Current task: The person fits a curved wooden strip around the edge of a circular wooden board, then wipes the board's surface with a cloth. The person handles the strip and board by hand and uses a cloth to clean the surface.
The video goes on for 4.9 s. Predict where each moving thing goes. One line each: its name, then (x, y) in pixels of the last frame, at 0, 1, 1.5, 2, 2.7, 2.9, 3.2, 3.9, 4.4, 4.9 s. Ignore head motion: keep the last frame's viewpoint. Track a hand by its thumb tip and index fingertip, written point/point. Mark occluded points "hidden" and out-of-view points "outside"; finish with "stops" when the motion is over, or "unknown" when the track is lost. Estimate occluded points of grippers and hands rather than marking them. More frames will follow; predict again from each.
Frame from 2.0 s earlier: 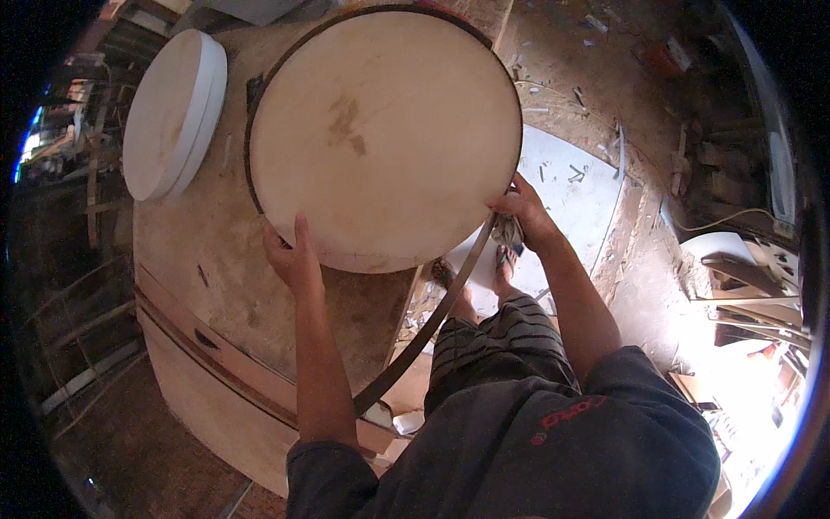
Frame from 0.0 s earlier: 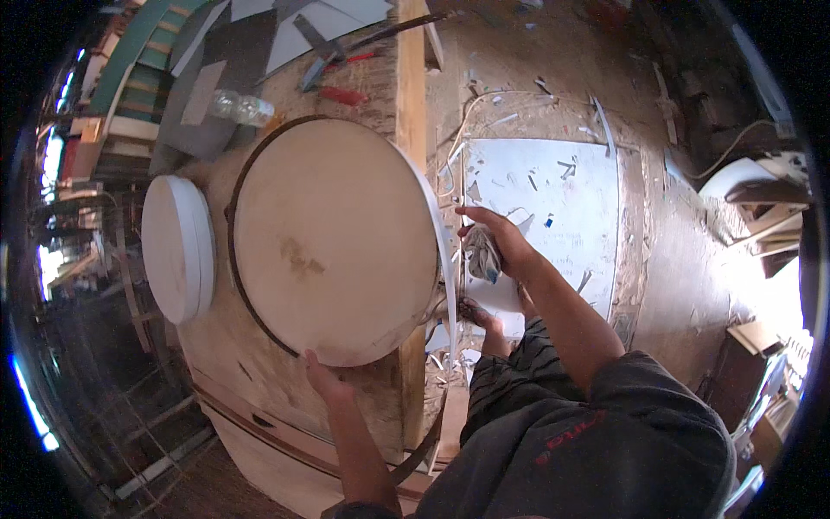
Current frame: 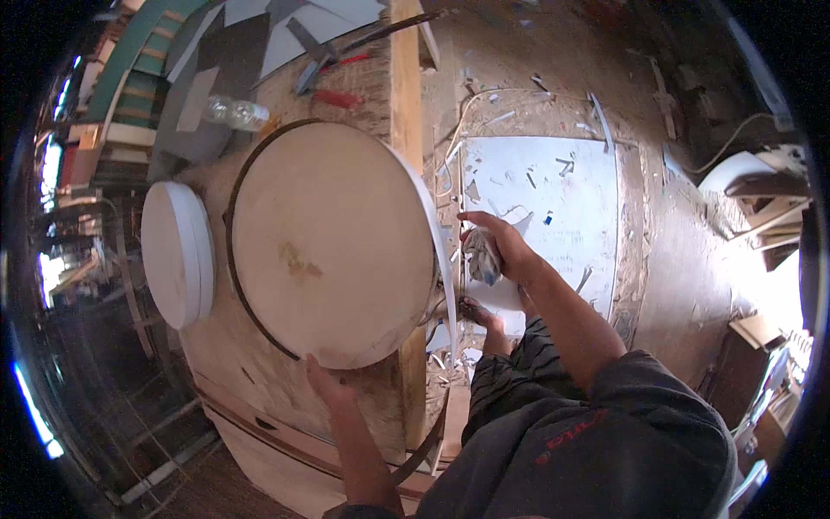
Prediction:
large round wooden board: (333, 244) (341, 237) (345, 241) (345, 241) (350, 235) (350, 236) (345, 236) (347, 242) (349, 247) (354, 257)
long curved edging strip: (447, 282) (449, 253) (471, 276) (456, 292) (450, 294) (447, 291) (443, 304) (455, 296) (455, 298) (452, 312)
crumpled white cloth: (481, 256) (407, 147) (442, 147) (462, 215) (444, 186) (450, 223) (447, 276) (458, 200) (440, 147) (478, 239)
left hand: (306, 354)/(315, 350) (423, 339)/(369, 279) (378, 276)/(327, 224) (377, 276)/(325, 225) (370, 280)/(321, 229) stops
right hand: (472, 218)/(459, 221) (393, 129)/(403, 134) (426, 146)/(417, 131) (455, 186)/(446, 195) (436, 158)/(434, 173) (450, 191)/(449, 207) (451, 233)/(452, 251) (451, 174)/(450, 186) (427, 142)/(430, 128) (465, 212)/(470, 224)

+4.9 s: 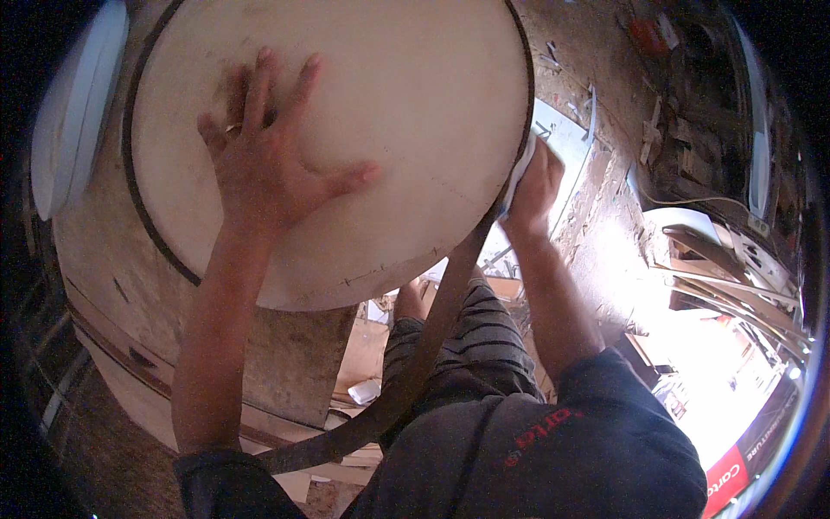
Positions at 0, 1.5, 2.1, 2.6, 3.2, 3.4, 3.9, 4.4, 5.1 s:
large round wooden board: (331, 136) (332, 111) (319, 100) (333, 109) (316, 99) (315, 100) (308, 95) (318, 103) (309, 122)
long curved edging strip: (464, 259) (418, 273) (404, 252) (427, 261) (410, 243) (422, 263) (429, 262) (449, 236) (460, 233)
crumpled white cloth: (517, 175) (474, 146) (461, 196) (474, 148) (494, 221) (493, 228) (508, 211) (524, 176) (525, 119)
left hand: (358, 169)/(313, 61) (338, 170)/(298, 65) (330, 161)/(291, 63) (348, 173)/(307, 67) (162, 207)/(133, 231) (159, 215)/(176, 216) (172, 205)/(194, 209) (191, 224)/(214, 219) (225, 276)/(246, 270)
right hand: (521, 136)/(508, 151) (501, 118)/(476, 133) (487, 162)/(458, 177) (500, 118)/(483, 137) (510, 187)/(502, 145) (488, 181)/(490, 136) (489, 164)/(498, 113) (501, 141)/(498, 96) (503, 81)/(479, 43)

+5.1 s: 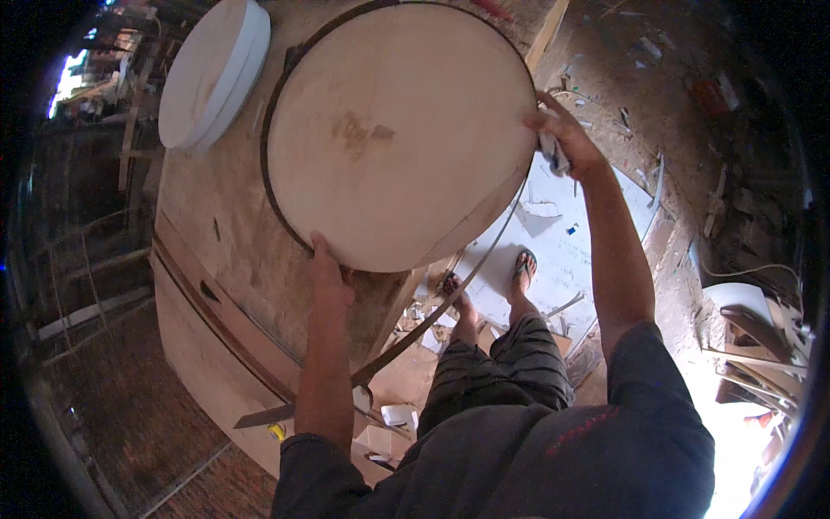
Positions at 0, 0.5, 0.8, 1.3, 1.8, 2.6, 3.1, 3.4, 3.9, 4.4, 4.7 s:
large round wooden board: (402, 136) (409, 144) (407, 154) (402, 152) (402, 136) (403, 132) stops
long curved edging strip: (499, 237) (512, 253) (510, 257) (508, 249) (494, 260) (511, 210) (500, 222) (468, 244) (484, 223) (482, 228) (474, 236)
crumpled white cloth: (552, 151) (524, 259) (427, 284) (440, 279) (524, 235) (527, 120) (519, 166) (488, 220) (519, 127) (513, 173) (502, 190)
left hand: (314, 233)/(330, 241) (322, 229)/(340, 231) (319, 230)/(332, 230) (307, 231)/(328, 232) (308, 230)/(322, 230) (375, 151)/(353, 97) (373, 152)/(354, 98) (369, 150)/(350, 95) stops
right hand: (528, 118)/(524, 95) (515, 226)/(510, 227) (411, 279)/(422, 261) (433, 253)/(444, 240) (522, 187)/(525, 169) (534, 79)/(532, 93) (540, 137)/(526, 155) (512, 193)/(497, 208) (523, 91)/(519, 106) (535, 139)/(521, 157) (529, 158)/(516, 177)

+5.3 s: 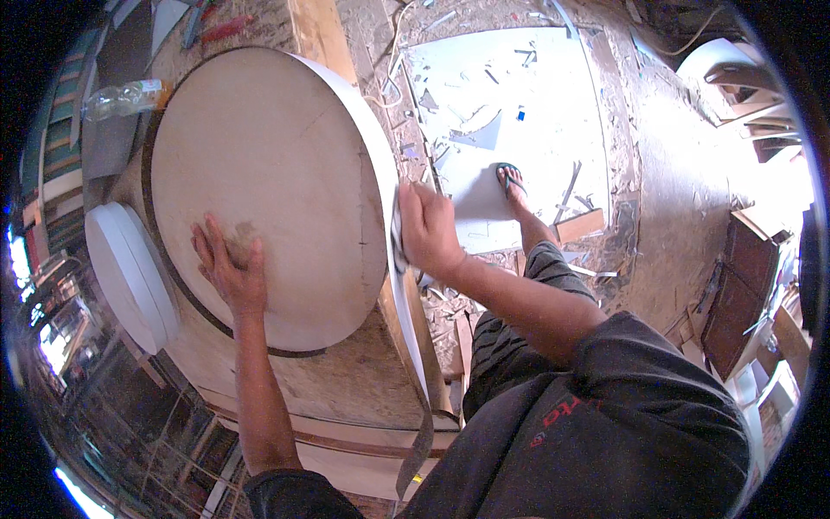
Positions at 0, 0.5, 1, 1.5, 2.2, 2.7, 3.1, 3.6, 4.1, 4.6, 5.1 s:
large round wooden board: (268, 199) (278, 195) (283, 210) (277, 207) (277, 207) (289, 216) (288, 214) (282, 210) (276, 207) (264, 211) (253, 206)
long curved edging strip: (396, 272) (421, 247) (420, 258) (413, 268) (419, 264) (412, 274) (404, 295) (406, 269) (417, 273) (413, 280) (401, 295)
crumpled white cloth: (398, 231) (353, 39) (420, 124) (436, 204) (347, 41) (423, 140) (413, 267) (410, 157) (455, 194) (440, 191) (423, 159)
left hand: (262, 241)/(208, 218) (277, 231)/(215, 208) (279, 232)/(217, 210) (274, 237)/(214, 218) (279, 236)/(215, 216) (272, 232)/(214, 213) (270, 240)/(216, 220) unknown
right hand: (403, 188)/(403, 211) (322, 27)/(311, 21) (396, 86)/(390, 105) (426, 138)/(429, 156) (314, 43)/(302, 40) (408, 95)/(410, 126) (416, 217)/(414, 242) (402, 111)/(403, 136) (445, 164)/(444, 174) (402, 161)/(400, 111) (348, 141)/(354, 86)

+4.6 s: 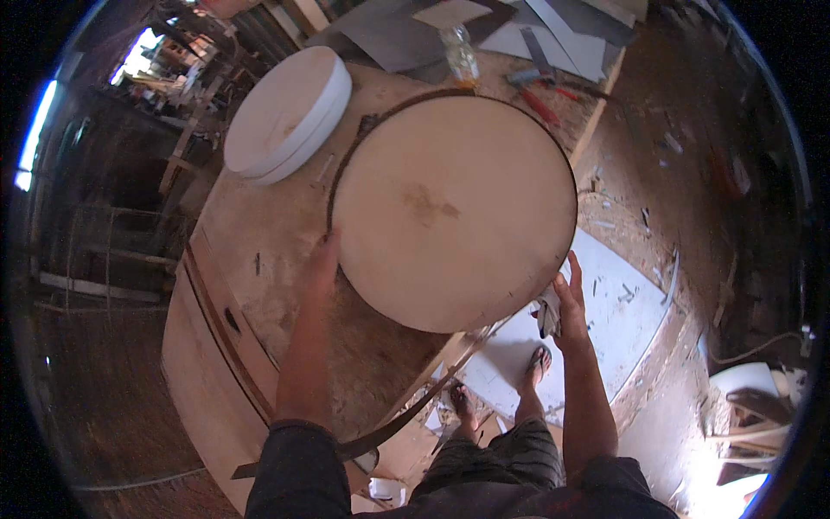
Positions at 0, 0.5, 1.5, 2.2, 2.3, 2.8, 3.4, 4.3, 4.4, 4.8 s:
large round wooden board: (454, 213) (451, 204) (446, 224) (443, 216) (462, 209) (449, 216) (447, 214) (476, 211) stops
long curved edging strip: (477, 344) (464, 344) (502, 324) (493, 326) (506, 325) (514, 325) (499, 326) (536, 313) (536, 311) (523, 318)
crumpled white cloth: (547, 311) (566, 287) (568, 234) (585, 222) (602, 267) (495, 338) (533, 337) (581, 217) (579, 226) (567, 271)
left hand: (338, 224)/(333, 229) (347, 222)/(353, 231) (351, 275)/(346, 279) (355, 273)/(358, 276) (357, 270)/(361, 274) (353, 268)/(359, 271) (348, 274)/(353, 275) (475, 261)/(469, 203) stops
right hand: (556, 277)/(567, 254) (557, 242)/(570, 220) (562, 206)/(559, 184) (594, 189)/(572, 188) (589, 244)/(572, 243) (492, 310)/(487, 308) (537, 306)/(529, 309) (585, 191)/(574, 193) (584, 199)/(572, 200) (571, 244)/(564, 250)

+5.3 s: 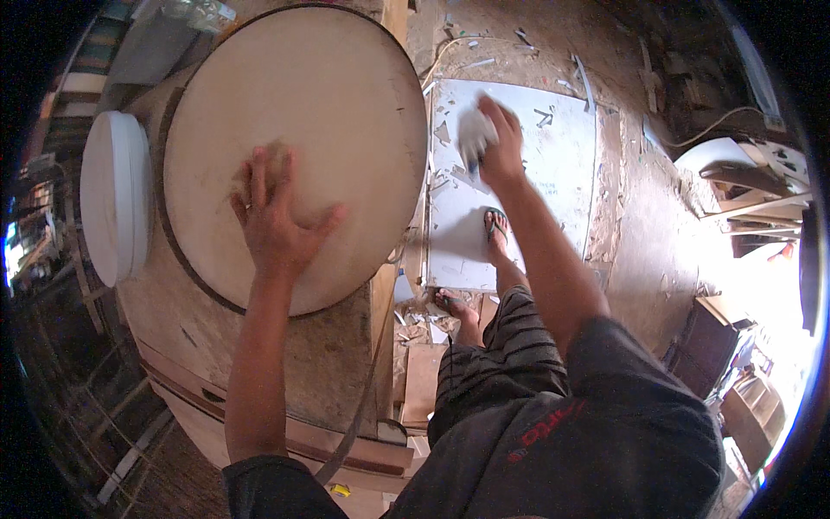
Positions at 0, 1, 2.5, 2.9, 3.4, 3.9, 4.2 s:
large round wooden board: (296, 161) (299, 147) (258, 204) stops
long curved edging strip: (399, 257) (401, 243) (425, 401) stops
crumpled white cloth: (473, 139) (427, 220) (505, 453) (516, 451) (497, 425) (510, 417) (518, 409)
left hand: (342, 208)/(293, 148) (337, 201)/(292, 141) (472, 434)/(465, 412) (466, 450)/(466, 430) (467, 401)/(457, 379) (473, 401)/(470, 372) (484, 404)/(484, 381)
right hand: (468, 104)/(453, 105) (448, 173)/(441, 188) (523, 469)/(528, 454) (560, 440)/(563, 425) (497, 440)/(490, 423) (513, 408)/(499, 389) (524, 388)/(507, 366)

